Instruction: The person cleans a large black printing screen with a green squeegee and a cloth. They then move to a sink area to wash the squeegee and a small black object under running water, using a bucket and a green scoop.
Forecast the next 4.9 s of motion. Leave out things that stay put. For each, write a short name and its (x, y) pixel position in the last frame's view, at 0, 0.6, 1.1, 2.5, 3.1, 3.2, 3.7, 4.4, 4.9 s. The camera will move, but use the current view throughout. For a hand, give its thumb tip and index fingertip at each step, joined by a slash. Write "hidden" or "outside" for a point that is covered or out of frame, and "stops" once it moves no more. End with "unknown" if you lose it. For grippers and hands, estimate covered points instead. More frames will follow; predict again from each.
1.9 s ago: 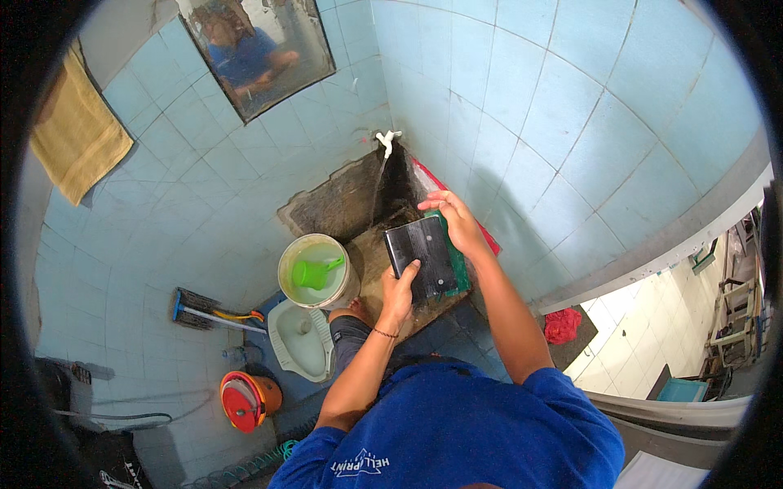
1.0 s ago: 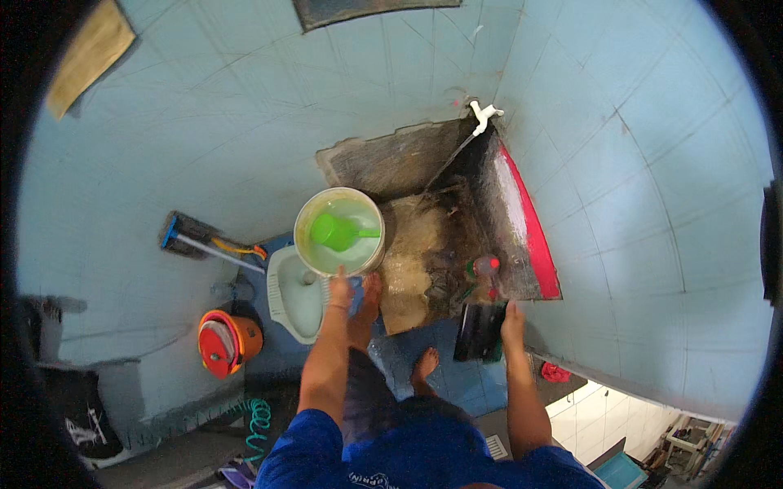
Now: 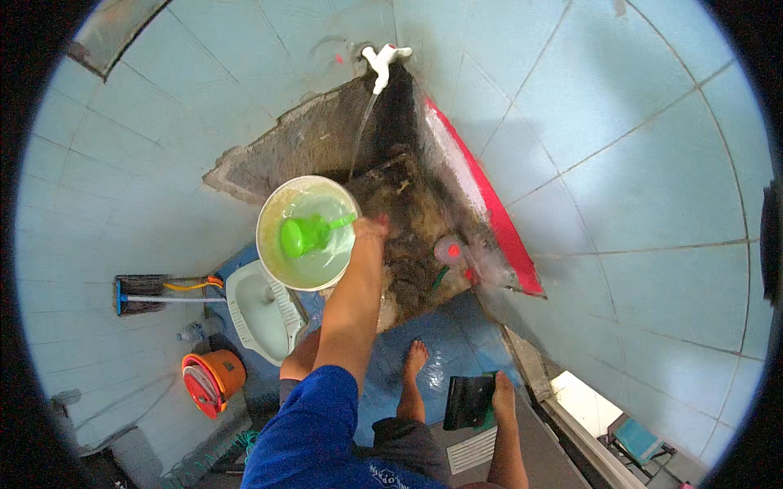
black squeegee with green blade: (471, 402) (463, 391) (466, 377) (428, 433) (391, 401) (380, 391) (342, 376) (319, 332) (320, 322)
white paint bucket with blue lettering: (311, 233) (323, 229) (343, 219) (365, 200) stops
left hand: (385, 213)/(384, 218) (278, 271)/(294, 254) (366, 275)/(351, 273) (403, 429)/(383, 406) (345, 391)/(353, 358) (325, 384)/(346, 360) (323, 377)/(330, 372) (306, 339)/(306, 331) (306, 326)/(307, 320)
right hand: (499, 372)/(498, 371) (488, 360)/(489, 361) (489, 345)/(487, 351) (507, 397)/(490, 366) (435, 371)/(430, 358) (407, 377)/(408, 363) (338, 392)/(331, 370) (357, 255)/(355, 249) (344, 278)/(345, 270)

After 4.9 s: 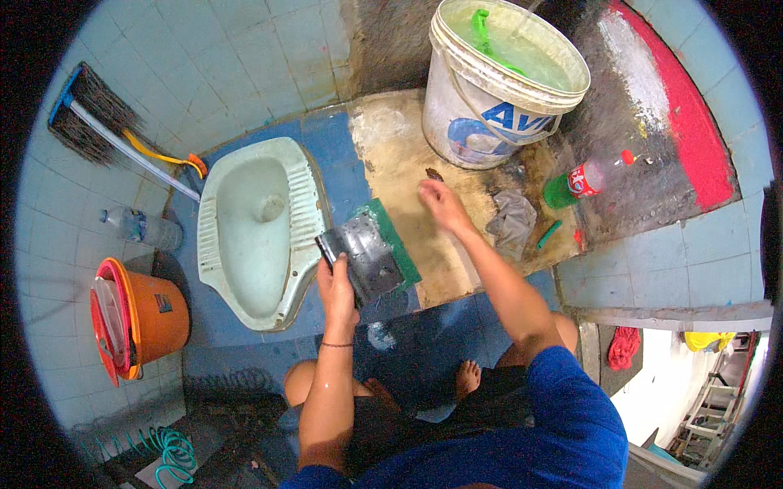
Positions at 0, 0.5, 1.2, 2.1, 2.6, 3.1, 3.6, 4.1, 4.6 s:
black squeegee with green blade: (368, 254) (420, 243) (424, 246) (401, 233) (400, 232) (420, 241) (414, 232) (412, 229) (404, 224)
left hand: (340, 256)/(342, 248) (399, 230)/(395, 225) (403, 233)/(403, 238) (372, 227)/(379, 226) (372, 224)/(380, 226) (403, 230)/(407, 234) (389, 222)/(394, 225) (388, 220)/(393, 227) (379, 213)/(385, 222)
right hand: (420, 195)/(418, 189) (446, 210)/(442, 199) (446, 229)/(439, 215) (435, 252)/(430, 250) (440, 255)/(429, 255) (454, 228)/(446, 228) (451, 236)/(442, 226) (451, 246)/(435, 231) (453, 251)/(438, 238)

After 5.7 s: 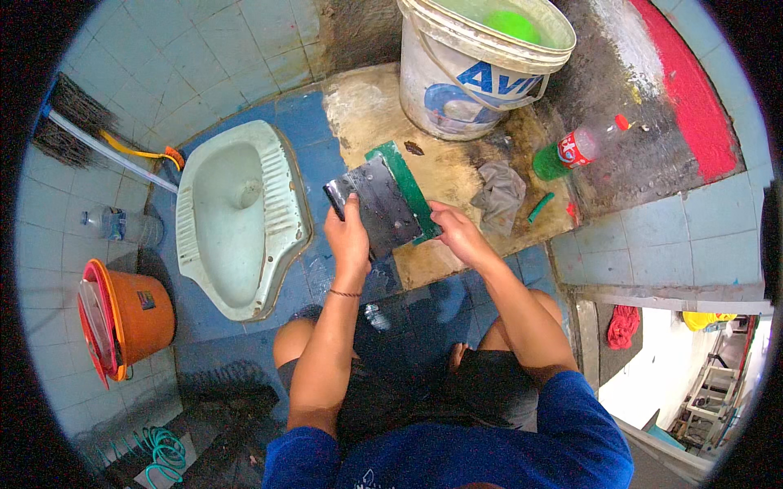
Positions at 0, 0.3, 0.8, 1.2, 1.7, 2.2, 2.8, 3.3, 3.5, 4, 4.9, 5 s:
black squeegee with green blade: (383, 200) (377, 201) (380, 204) (389, 217) (401, 217) (399, 210) (417, 230) hidden hidden hidden hidden hidden
left hand: (349, 194)/(358, 196) (347, 196)/(355, 201) (347, 197)/(356, 200) (368, 203)/(386, 209) (376, 199)/(390, 204) (373, 198)/(379, 201) (388, 209)/(390, 211) unknown
right hand: (436, 219)/(421, 206) (432, 226)/(412, 209) (430, 232)/(408, 210) (423, 240)/(410, 215) (430, 207)/(423, 199) (441, 214)/(430, 194) (452, 175)/(435, 178) unknown

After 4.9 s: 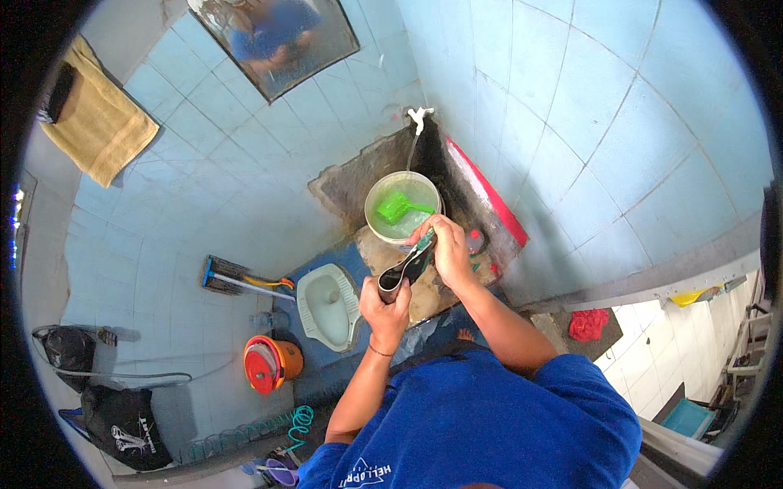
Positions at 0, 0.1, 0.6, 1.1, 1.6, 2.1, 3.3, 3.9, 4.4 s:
black squeegee with green blade: (409, 263) (411, 260) (384, 304) (373, 293) (382, 264) (390, 262) (373, 259) (368, 268) (372, 271)
green plastic water scoop: (398, 207) (398, 207) (398, 207) (398, 207) (398, 207) (401, 213) (383, 207) (384, 227) (399, 210)
left hand: (399, 279)/(387, 280) (403, 276)/(390, 279) (368, 307)/(367, 306) (372, 290)/(366, 289) (380, 263)/(376, 264) (386, 261)/(382, 261) (365, 259)/(369, 260) (366, 266)/(365, 269) (368, 278)/(370, 277)
right hand: (432, 219)/(416, 230) (438, 214)/(420, 227) (410, 246)/(409, 251) (411, 227)/(414, 232) (425, 223)/(433, 223) (412, 210)/(412, 206) (387, 227)/(390, 234) (390, 251)/(396, 239) (408, 225)/(413, 224)

